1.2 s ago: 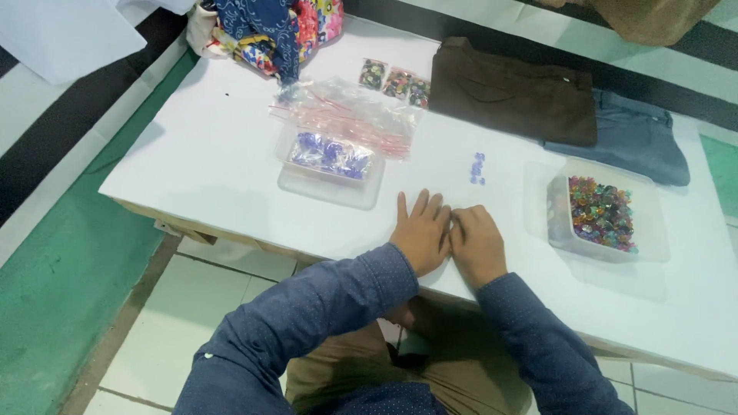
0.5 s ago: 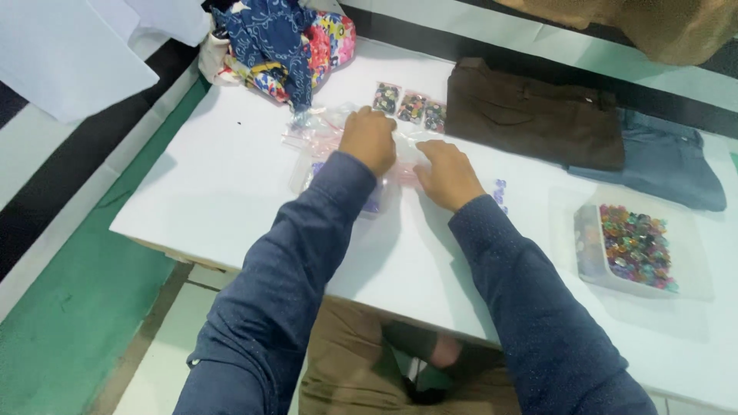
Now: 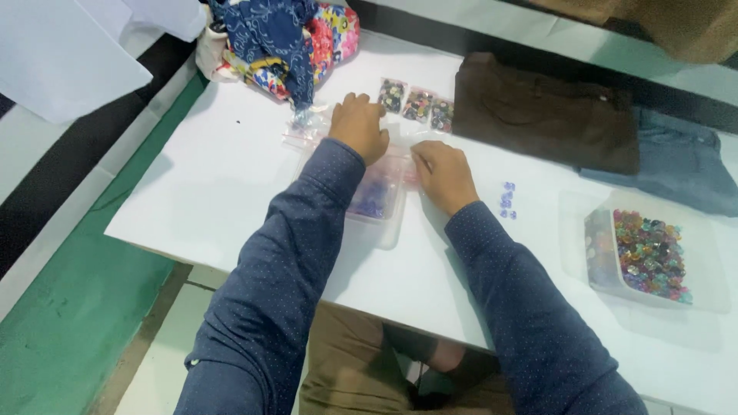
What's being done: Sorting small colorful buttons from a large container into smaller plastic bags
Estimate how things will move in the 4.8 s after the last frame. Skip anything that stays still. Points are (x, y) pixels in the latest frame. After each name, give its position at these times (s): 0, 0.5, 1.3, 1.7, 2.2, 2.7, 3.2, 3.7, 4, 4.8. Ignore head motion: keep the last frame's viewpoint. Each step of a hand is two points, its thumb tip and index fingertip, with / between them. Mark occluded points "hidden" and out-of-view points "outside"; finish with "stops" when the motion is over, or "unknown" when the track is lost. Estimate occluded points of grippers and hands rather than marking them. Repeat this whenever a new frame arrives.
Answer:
small clear zip bag: hidden hidden (352, 125) (366, 119) (505, 134) (543, 147) (536, 166) (528, 167) (528, 164) (534, 181)
left hand: (384, 132)/(384, 117) (358, 112)/(360, 105) (333, 132)/(349, 121) (345, 121)/(352, 110) (520, 141)/(504, 143) (534, 158)/(533, 159) (539, 163)/(532, 169) (530, 173)/(520, 183) (522, 183)/(517, 185) (530, 200)/(550, 165)
right hand: (417, 156)/(410, 152) (421, 169)/(416, 160) (359, 134)/(360, 127) (379, 114)/(377, 112) (509, 142)/(503, 151) (533, 171)/(544, 153) (541, 174)/(540, 161) (536, 178)/(544, 164) (546, 171)/(545, 167) (545, 174)/(540, 184)

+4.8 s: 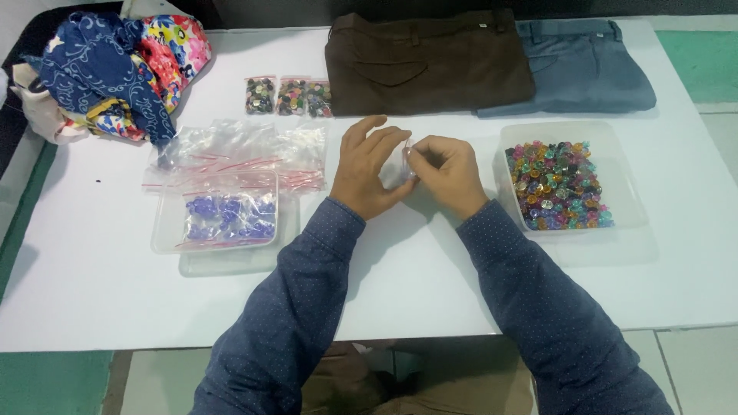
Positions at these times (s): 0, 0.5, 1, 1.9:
small clear zip bag: (400, 159) (401, 161) (389, 145) (387, 144)
left hand: (409, 177)/(410, 137) (414, 176)/(407, 140) (401, 156)/(388, 129) (399, 157)/(384, 126)
right hand: (406, 149)/(404, 161) (404, 146)/(407, 162) (423, 142)/(414, 135) (409, 143)/(408, 137)

